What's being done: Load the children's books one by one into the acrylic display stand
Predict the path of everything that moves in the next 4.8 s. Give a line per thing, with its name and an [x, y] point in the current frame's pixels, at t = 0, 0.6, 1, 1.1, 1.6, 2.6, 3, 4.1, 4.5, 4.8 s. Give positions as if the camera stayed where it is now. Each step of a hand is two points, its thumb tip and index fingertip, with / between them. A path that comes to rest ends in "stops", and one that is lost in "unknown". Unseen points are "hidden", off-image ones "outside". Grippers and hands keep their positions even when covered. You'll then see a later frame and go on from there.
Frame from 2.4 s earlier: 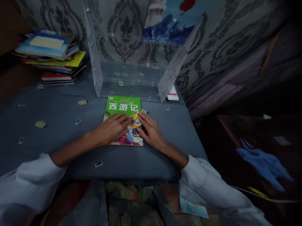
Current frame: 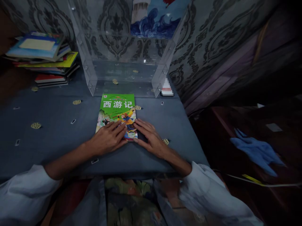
left hand: [127, 140]/[127, 130] [128, 141]/[130, 127] [129, 142]/[133, 123] [130, 142]/[133, 121] [129, 125]/[131, 110] [115, 104]/[115, 97] [114, 104]/[115, 98] [120, 131]/[119, 117] [114, 123]/[111, 111] [110, 113]/[106, 103]
right hand: [134, 140]/[131, 124] [134, 140]/[131, 123] [134, 140]/[131, 123] [134, 140]/[131, 123] [134, 140]/[131, 124] [124, 107]/[125, 97] [123, 114]/[126, 102] [120, 133]/[124, 114] [120, 132]/[124, 114] [120, 126]/[125, 111]

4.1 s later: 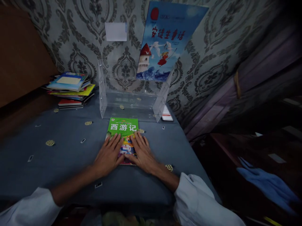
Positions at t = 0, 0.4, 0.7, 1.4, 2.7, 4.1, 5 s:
green Journey to the West book: [122, 139] [122, 139] [122, 140] [125, 143] [133, 132] [132, 132] [150, 88]
left hand: [124, 152]/[124, 139] [119, 145]/[117, 132] [116, 134]/[114, 124] [113, 125]/[116, 126] [119, 121]/[120, 123] [121, 132]/[120, 122] [145, 89]/[139, 78]
right hand: [124, 155]/[129, 136] [124, 154]/[129, 136] [124, 148]/[130, 133] [130, 143]/[134, 130] [152, 125]/[145, 117] [152, 135]/[149, 128] [174, 89]/[165, 87]

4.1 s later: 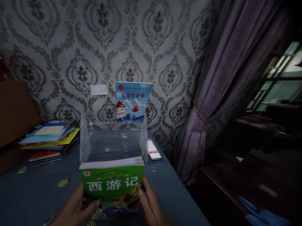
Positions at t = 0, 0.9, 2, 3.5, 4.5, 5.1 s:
green Journey to the West book: [113, 191] [122, 141] [135, 109] [131, 117] stops
left hand: [98, 196]/[100, 177] [117, 145]/[114, 131] [131, 110]/[123, 99] [121, 110]/[119, 107] [120, 111]/[117, 106] [121, 114]/[117, 110]
right hand: [137, 190]/[134, 178] [143, 138]/[138, 136] [150, 108]/[146, 108] [143, 111]/[142, 106] [144, 111]/[142, 106] [144, 113]/[142, 109]

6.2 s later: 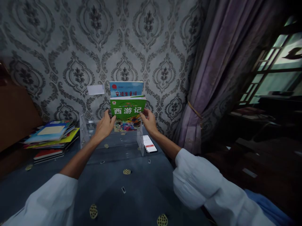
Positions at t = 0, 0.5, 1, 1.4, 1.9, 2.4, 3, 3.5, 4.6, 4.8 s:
small blue carp storybook: [50, 131] [50, 131] [50, 131] [50, 131] [48, 134] [45, 143] [53, 190] [57, 199] [118, 204] [116, 188]
right hand: [139, 112]/[140, 107] [131, 141]/[129, 140] [107, 183]/[103, 183] [108, 181]/[106, 182] [108, 182]/[106, 183] [108, 182]/[105, 183] [107, 183]/[106, 183] [108, 182]/[106, 182] [110, 185]/[105, 175] [108, 189]/[106, 173]

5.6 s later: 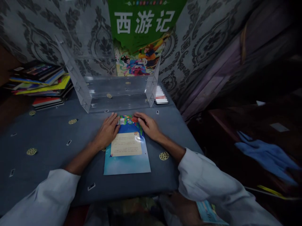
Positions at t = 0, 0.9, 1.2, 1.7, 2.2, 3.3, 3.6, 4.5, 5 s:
left hand: [119, 125]/[121, 117] [115, 116]/[117, 113] [115, 117]/[118, 113] [132, 119]/[136, 113] [134, 134]/[141, 130] [109, 121]/[112, 114] [109, 121]/[113, 114] [114, 123]/[117, 116] [139, 163]/[150, 156]
right hand: [138, 118]/[133, 113] [132, 113]/[127, 112] [136, 112]/[130, 109] [136, 107]/[131, 105] [136, 108]/[131, 106] [122, 126]/[116, 120] [107, 155]/[99, 150] [132, 118]/[127, 111] [132, 118]/[127, 111]

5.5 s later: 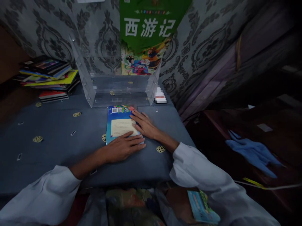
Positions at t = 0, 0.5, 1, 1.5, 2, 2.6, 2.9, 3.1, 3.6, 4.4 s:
small blue carp storybook: [124, 127] [124, 127] [127, 162] [127, 164] [130, 115] [127, 128] [127, 126] stops
left hand: [134, 149]/[145, 147] [122, 158]/[125, 135] [108, 192]/[127, 167] [100, 191]/[117, 164] [111, 121]/[112, 111] [114, 128]/[115, 123] [113, 124]/[114, 120] [113, 120]/[113, 119] [115, 113]/[116, 108] [114, 113]/[116, 108]
right hand: [133, 124]/[128, 116] [135, 138]/[130, 128] [150, 201]/[137, 164] [149, 158]/[139, 146] [146, 127]/[144, 133] [143, 132]/[139, 126] [140, 129]/[136, 119] [140, 128]/[137, 119] [124, 121]/[120, 114] [137, 112]/[133, 108]

